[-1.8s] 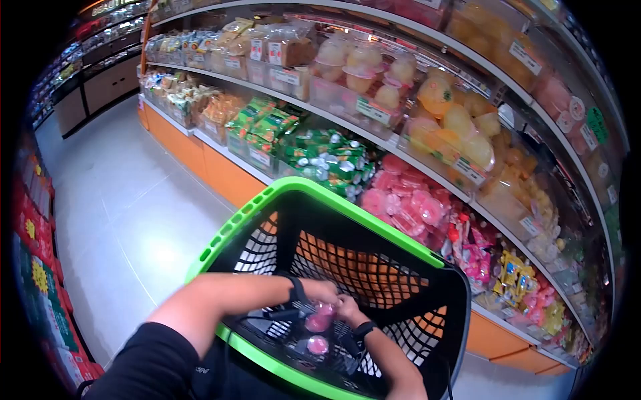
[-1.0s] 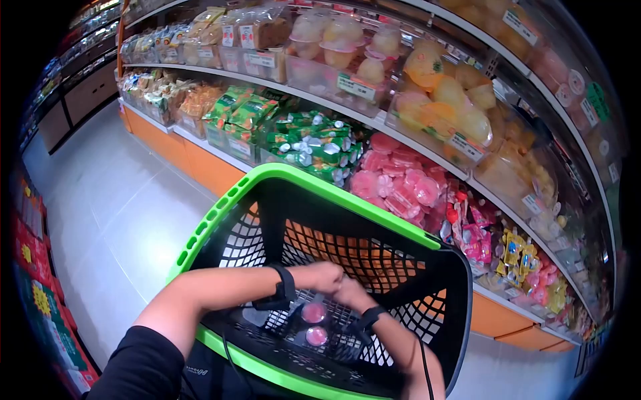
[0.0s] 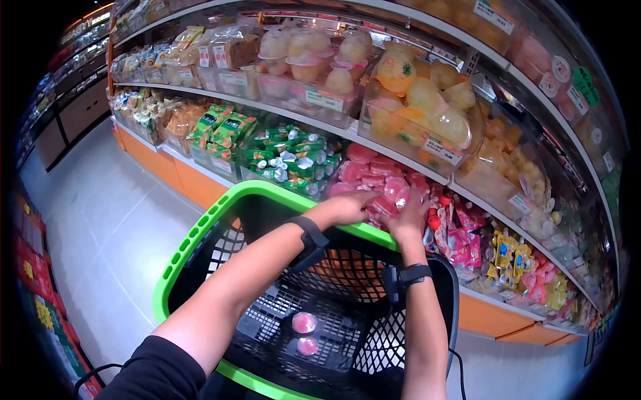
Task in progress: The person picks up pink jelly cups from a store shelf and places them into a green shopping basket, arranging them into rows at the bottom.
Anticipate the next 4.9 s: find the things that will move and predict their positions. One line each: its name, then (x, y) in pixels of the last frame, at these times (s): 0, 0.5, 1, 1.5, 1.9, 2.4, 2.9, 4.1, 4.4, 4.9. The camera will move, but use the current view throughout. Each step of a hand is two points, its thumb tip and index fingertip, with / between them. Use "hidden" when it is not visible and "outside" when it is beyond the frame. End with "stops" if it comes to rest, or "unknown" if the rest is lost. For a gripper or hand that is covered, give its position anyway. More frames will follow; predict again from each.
pink jelly cup: hidden (404, 205) (416, 211) (386, 289) (340, 307) (314, 325) (315, 320) (304, 317) stops
left hand: (367, 216)/(378, 191) (366, 214)/(375, 185) (366, 214)/(378, 188) (363, 253)/(365, 245) (332, 292)/(339, 292) (328, 305)/(331, 304) (313, 306)/(315, 303) (355, 218)/(363, 211) (347, 191)/(350, 183) (358, 197)/(362, 187)
right hand: (379, 215)/(417, 185) (391, 213)/(422, 196) (401, 210)/(435, 198) (395, 285)/(383, 282) (355, 306)/(340, 295) (321, 318)/(316, 325) (318, 321)/(317, 325) (374, 218)/(383, 216) (379, 212)/(392, 196) (381, 209)/(392, 195)

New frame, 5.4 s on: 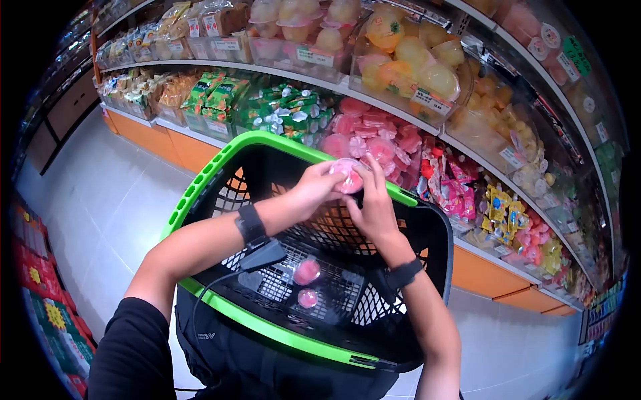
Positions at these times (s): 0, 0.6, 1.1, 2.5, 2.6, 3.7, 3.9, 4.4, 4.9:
pink jelly cup: (347, 176) (324, 230) (333, 269) (322, 284) stops
pink jelly cup: hidden hidden hidden hidden (374, 144) (353, 219) (344, 238) (338, 242) (339, 263)
left hand: (347, 171)/(350, 166) (317, 219)/(324, 215) (313, 227)/(316, 226) (360, 145)/(359, 142) (360, 148)/(361, 140) (348, 215)/(349, 210) (339, 229)/(339, 226) (336, 237)/(336, 235) (323, 257)/(323, 248)
right hand: (349, 196)/(363, 164) (336, 227)/(339, 220) (337, 266)/(345, 261) (369, 151)/(395, 138) (366, 151)/(396, 138) (342, 231)/(363, 208) (340, 253)/(354, 222) (339, 256)/(344, 228) (338, 269)/(345, 258)

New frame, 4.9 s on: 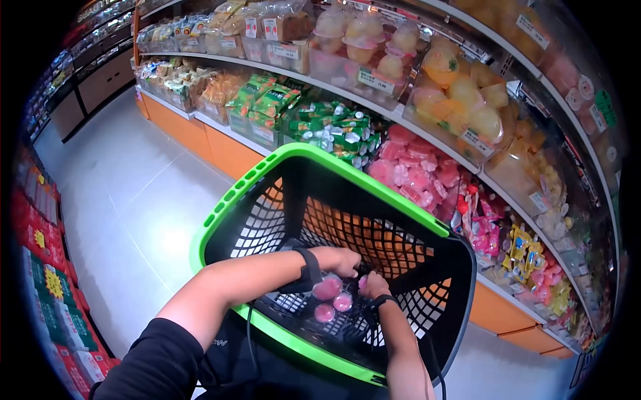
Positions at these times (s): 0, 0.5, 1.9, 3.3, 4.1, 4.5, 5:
pink jelly cup: (365, 284) (357, 294) stops
pink jelly cup: hidden hidden (399, 170) (385, 271) (374, 260) (363, 274) (351, 283)
left hand: (354, 278)/(354, 268) (344, 257)/(343, 247) (374, 179)/(370, 172) (374, 277)/(391, 249) (376, 259)/(375, 244) (358, 266)/(358, 262) (337, 287)/(341, 276)
right hand: (362, 290)/(370, 280) (359, 295)/(364, 286) (391, 169)/(400, 166) (404, 251)/(398, 245) (395, 251)/(389, 249) (372, 268)/(371, 268) (360, 284)/(363, 282)

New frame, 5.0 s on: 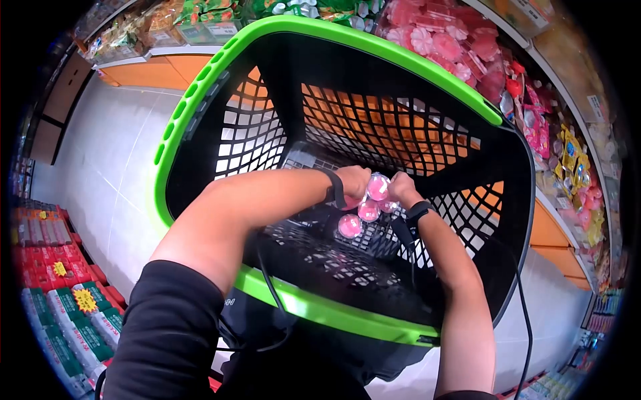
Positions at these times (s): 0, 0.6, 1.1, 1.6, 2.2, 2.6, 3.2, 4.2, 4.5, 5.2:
pink jelly cup: hidden (346, 197) (346, 197) (329, 181) (332, 166) (333, 166) (336, 171) stops
pink jelly cup: (351, 201) (356, 165) (352, 175) stops
pink jelly cup: hidden hidden hidden (347, 196) (335, 187) (324, 189) stops
pink jelly cup: hidden hidden hidden hidden hidden hidden hidden hidden (450, 49) (450, 118)
left hand: (361, 194)/(364, 180) (346, 151)/(347, 153) (341, 168)/(338, 165) (327, 172)/(327, 168) (325, 158)/(327, 150) (325, 157)/(328, 151) (372, 171)/(379, 168) (443, 49)/(422, 49) (442, 48)/(424, 49) (459, 96)/(456, 86)
right hand: (389, 186)/(392, 184) (376, 189)/(377, 182) (364, 191)/(367, 188) (342, 186)/(346, 180) (339, 189)/(344, 182) (353, 181)/(353, 176) (398, 106)/(399, 99) (453, 71)/(451, 63) (461, 59)/(462, 56) (516, 136)/(494, 109)

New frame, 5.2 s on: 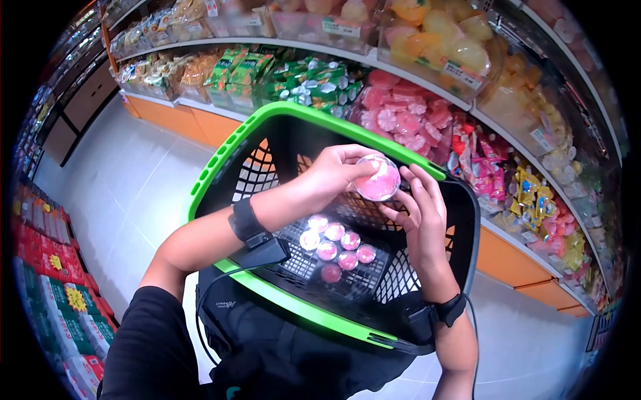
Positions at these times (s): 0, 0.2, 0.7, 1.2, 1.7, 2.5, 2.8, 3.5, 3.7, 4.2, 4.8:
pink jelly cup: (377, 178) (370, 202) (365, 210) (364, 212) (367, 207) (353, 217) (362, 205) (366, 198) (365, 200) (365, 201) (359, 240)
left hand: (379, 165)/(384, 158) (372, 184)/(381, 179) (367, 185)/(374, 186) (366, 202)/(371, 193) (367, 190)/(370, 187) (373, 186)/(375, 198) (369, 174)/(377, 184) (366, 184)/(365, 179) (366, 188)/(365, 182) (367, 188)/(368, 183) (348, 217)/(350, 215)
right hand: (415, 182)/(411, 168) (378, 204)/(379, 189) (377, 210)/(374, 193) (376, 215)/(370, 198) (379, 206)/(374, 197) (356, 232)/(345, 211) (369, 220)/(354, 204) (384, 209)/(383, 198) (392, 193)/(390, 188) (379, 193)/(383, 191) (364, 235)/(369, 236)

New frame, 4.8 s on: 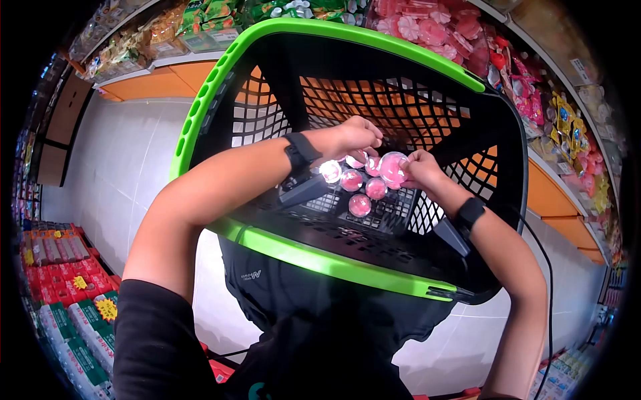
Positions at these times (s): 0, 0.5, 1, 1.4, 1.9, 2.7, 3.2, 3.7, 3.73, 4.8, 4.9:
pink jelly cup: (395, 169) (392, 197) (395, 199) (394, 206) stops
pink jelly cup: hidden hidden hidden hidden hidden hidden hidden hidden hidden (457, 31) (475, 51)
left hand: (379, 142)/(380, 139) (368, 152)/(364, 154) (373, 143)/(368, 151) (380, 128)/(377, 128) (406, 16)/outside (393, 12)/outside (394, 20)/outside (396, 10)/outside (395, 9)/outside (401, 3)/outside outside
right hand: (398, 162)/(405, 163) (396, 194)/(401, 192) (396, 196)/(401, 193) (387, 170)/(396, 168) (423, 13)/(429, 13) (419, 32)/outside (417, 27)/outside (424, 22)/outside (423, 17)/outside (469, 31)/(469, 28) (491, 54)/(490, 46)

